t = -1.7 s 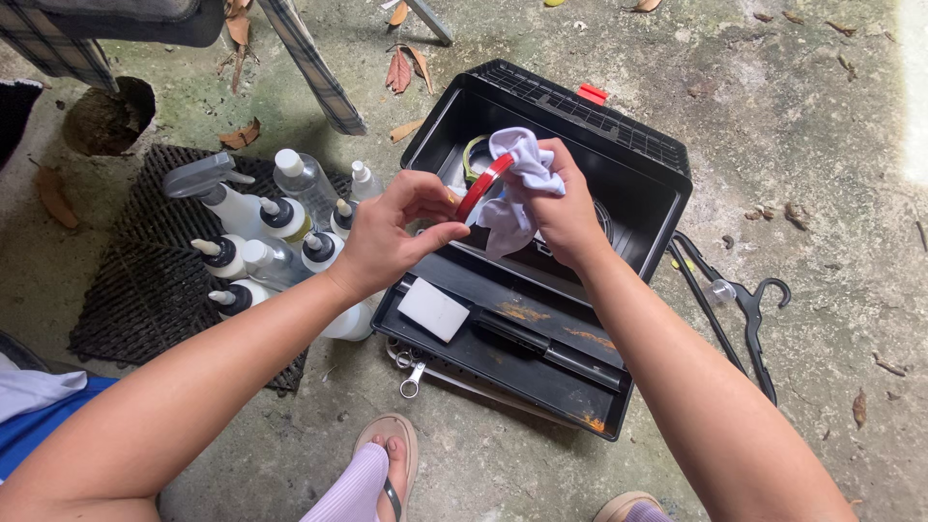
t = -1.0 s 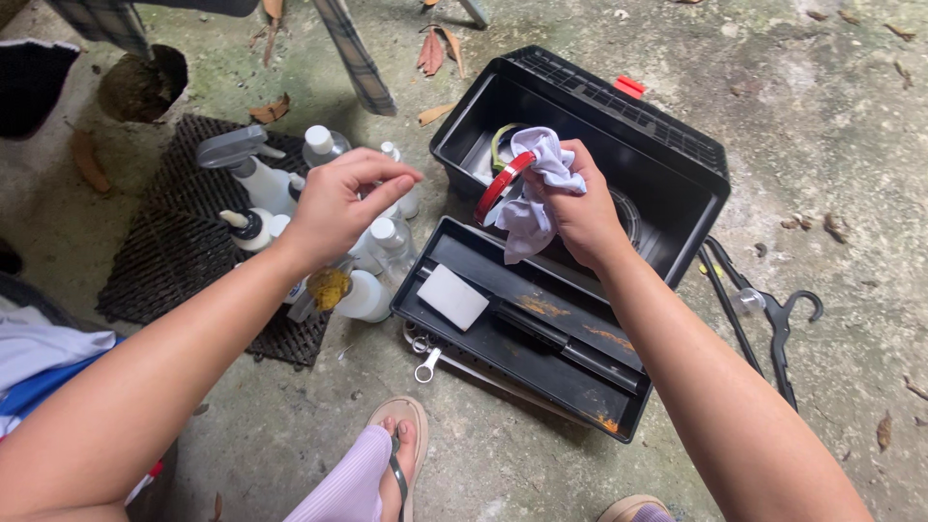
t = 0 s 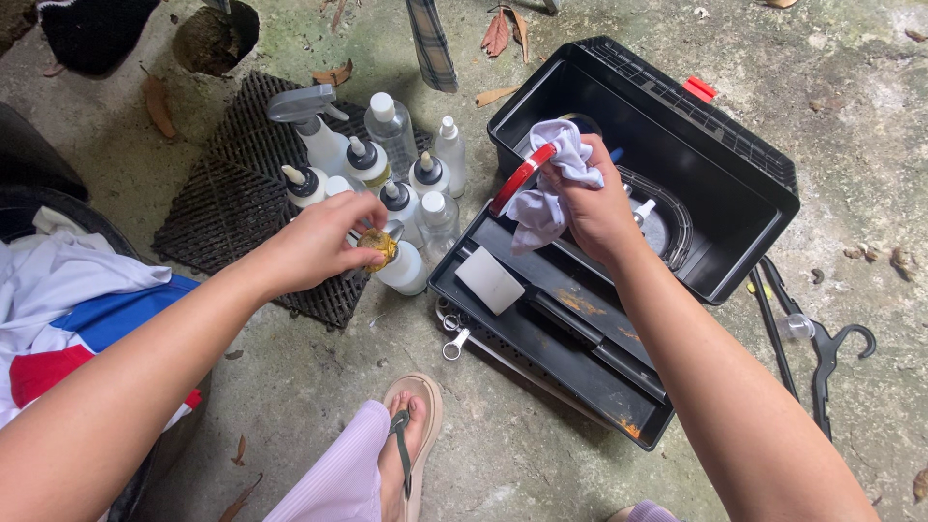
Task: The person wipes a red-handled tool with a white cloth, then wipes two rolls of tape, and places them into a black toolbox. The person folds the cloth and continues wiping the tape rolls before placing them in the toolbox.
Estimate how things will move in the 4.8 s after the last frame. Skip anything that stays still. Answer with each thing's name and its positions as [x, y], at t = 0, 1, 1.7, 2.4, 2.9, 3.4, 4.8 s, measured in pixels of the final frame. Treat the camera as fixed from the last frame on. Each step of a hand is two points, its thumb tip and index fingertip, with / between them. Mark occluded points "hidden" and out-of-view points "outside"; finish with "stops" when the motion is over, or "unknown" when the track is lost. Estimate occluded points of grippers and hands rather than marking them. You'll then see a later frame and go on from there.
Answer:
red tape roll: [522, 178] [535, 182] [484, 207] [507, 176] [505, 198] [489, 194] [518, 182]
white cloth: [551, 180] [568, 185] [519, 191] [556, 194] [542, 182] [515, 178] [551, 202]
crumpled yellow scrap: [378, 249] [379, 252] hidden hidden hidden [382, 210] [382, 210]
left hand: [378, 258]/[379, 224] [388, 259]/[385, 217] [495, 238]/[476, 214] [496, 192]/[495, 197] [488, 205]/[486, 197] [489, 197]/[487, 186] [492, 189]/[493, 184]
right hand: [549, 166]/[558, 147] [563, 172]/[574, 153] [527, 222]/[519, 175] [536, 180]/[553, 175] [531, 191]/[546, 165] [512, 205]/[501, 155] [545, 177]/[546, 174]

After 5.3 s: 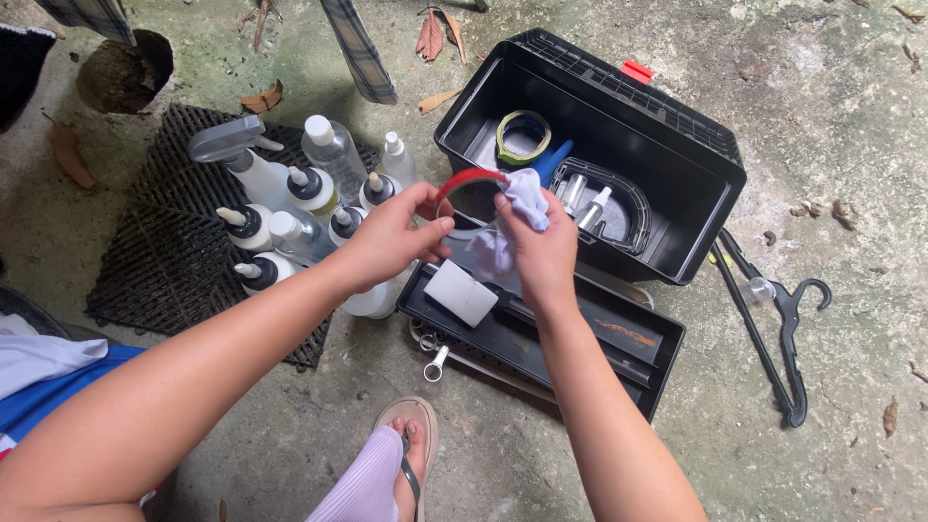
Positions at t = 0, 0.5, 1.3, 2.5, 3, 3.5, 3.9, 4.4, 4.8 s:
red tape roll: [471, 203] [471, 210] [471, 221] [456, 201] [459, 246] [459, 242] [465, 240] [473, 224] [474, 211]
white cloth: [516, 213] [478, 227] [516, 206] [511, 211] [484, 231] [481, 232] [498, 225] [525, 209] [533, 207]
left hand: [449, 225]/[448, 216] [453, 242]/[449, 221] [452, 226]/[439, 217] [460, 234]/[452, 223] [465, 243]/[461, 224] [459, 242]/[453, 226] [462, 237]/[456, 220] [459, 225]/[450, 209] [450, 209]/[446, 202]
right hand: [500, 197]/[507, 185] [488, 239]/[474, 205] [494, 213]/[511, 182] [487, 201]/[493, 189] [480, 251]/[482, 209] [476, 252]/[482, 209] [484, 246]/[494, 206] [497, 228]/[511, 197] [504, 216]/[513, 194]

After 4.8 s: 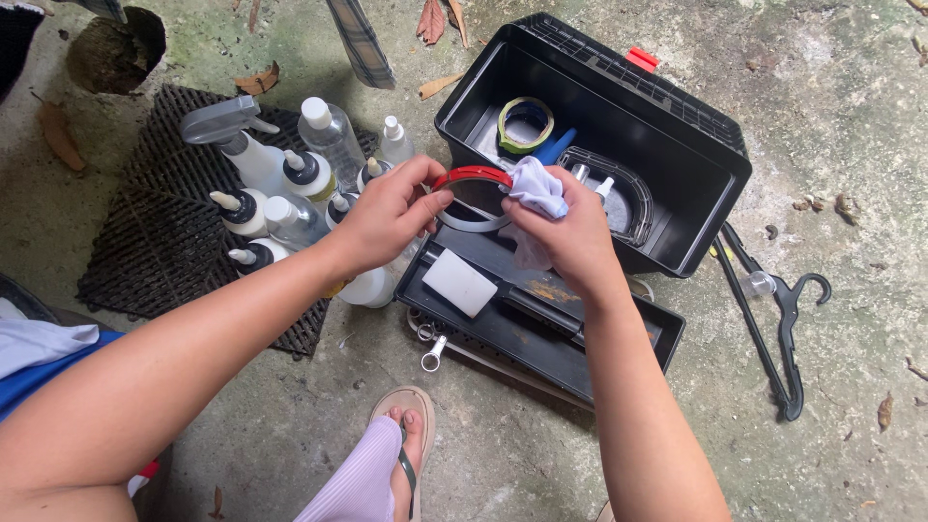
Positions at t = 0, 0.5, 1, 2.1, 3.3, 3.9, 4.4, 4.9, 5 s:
red tape roll: [474, 199] [474, 186] [469, 165] [462, 249] [469, 203] [459, 262] [477, 252] [478, 236] [478, 234]
white cloth: [535, 196] [520, 221] [504, 219] [472, 223] [501, 233] [473, 253] [502, 227] [510, 227] [510, 227]
left hand: [449, 197]/[445, 188] [440, 182]/[443, 186] [438, 182]/[446, 190] [458, 236]/[458, 237] [448, 209]/[444, 198] [456, 261]/[448, 248] [466, 244]/[459, 237] [461, 217]/[455, 216] [461, 216]/[456, 217]
right hand: [505, 205]/[515, 181] [511, 192]/[505, 188] [492, 199]/[491, 195] [483, 246]/[454, 192] [493, 213]/[501, 206] [478, 271]/[480, 239] [492, 246]/[505, 218] [498, 225]/[507, 206] [497, 223]/[507, 206]

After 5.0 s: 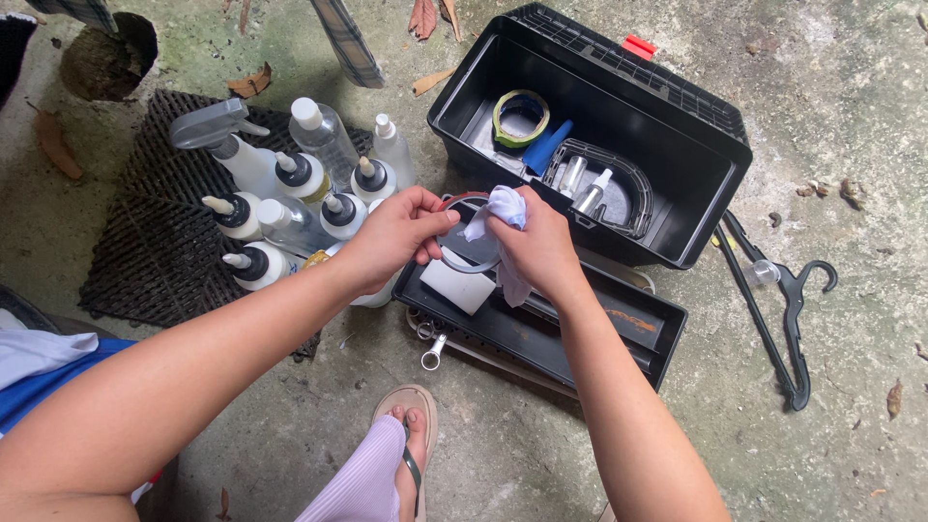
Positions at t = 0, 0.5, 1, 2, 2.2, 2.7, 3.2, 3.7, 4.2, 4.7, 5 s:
red tape roll: [471, 232] [472, 225] [474, 203] [464, 255] [458, 267] [460, 260] [474, 242] [478, 231] [480, 222] stops
white cloth: [503, 223] [505, 221] [492, 240] [477, 239] [467, 251] [470, 244] [495, 219] [508, 217] stops
left hand: [453, 214]/[448, 216] [453, 209]/[447, 210] [445, 197]/[443, 202] [456, 257]/[455, 225] [447, 262]/[444, 246] [447, 254]/[443, 241] [457, 239]/[446, 237] [460, 227]/[451, 227] [459, 215]/[454, 220] stops
right hand: [489, 221]/[500, 203] [493, 210]/[501, 205] [500, 201]/[491, 200] [471, 258]/[482, 226] [468, 273]/[470, 237] [469, 268]/[473, 231] [480, 240]/[491, 210] [493, 223]/[498, 202] [495, 210]/[498, 196] [497, 207]/[500, 193] [496, 201]/[499, 191]

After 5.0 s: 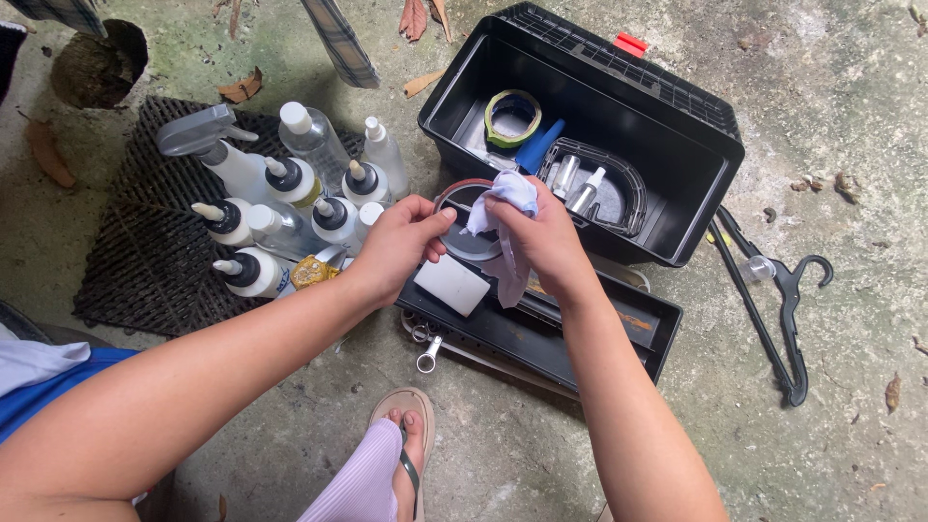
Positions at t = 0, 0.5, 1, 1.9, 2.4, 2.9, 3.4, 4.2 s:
red tape roll: [473, 219] [472, 210] [457, 192] [465, 261] [477, 250] [482, 245] [481, 229] [481, 223]
white cloth: [506, 216] [505, 220] [480, 235] [475, 241] [493, 223] [501, 215] [510, 206] [512, 204]
left hand: [450, 213]/[446, 221] [448, 208]/[446, 219] [443, 217]/[451, 222] [448, 256]/[445, 238] [452, 248]/[447, 234] [455, 243]/[449, 234] [450, 232]/[448, 226] [454, 229]/[452, 223]
right hand: [489, 202]/[493, 191] [496, 195]/[495, 185] [486, 199]/[482, 193] [469, 267]/[474, 235] [480, 247]/[487, 218] [488, 238]/[491, 211] [491, 218]/[496, 195] [493, 208]/[499, 185]

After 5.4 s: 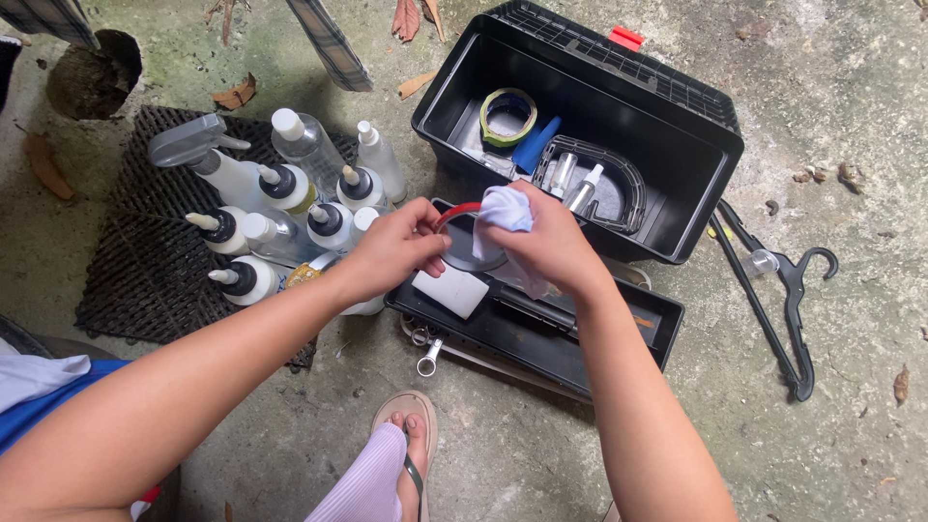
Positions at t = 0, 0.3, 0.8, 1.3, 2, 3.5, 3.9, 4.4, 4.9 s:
red tape roll: [473, 236] [473, 214] [475, 236] [462, 277] [475, 254] [458, 257] [451, 280] [441, 291] [442, 291]
white cloth: [505, 220] [513, 216] [508, 228] [469, 255] [493, 225] [559, 222] [562, 232] [721, 119] [658, 121]
left hand: [447, 240]/[440, 235] [447, 224]/[444, 222] [457, 242]/[450, 234] [447, 268]/[444, 248] [455, 251]/[448, 244] [431, 245]/[444, 227] [426, 259]/[436, 243] [444, 271]/[447, 243] [451, 267]/[452, 244]
right hand: [481, 230]/[493, 212] [495, 202]/[497, 188] [488, 224]/[490, 211] [464, 282]/[467, 247] [477, 251]/[483, 221] [573, 181]/[565, 173] [575, 184]/[567, 179] [646, 167]/[711, 163] [643, 148]/[684, 141]

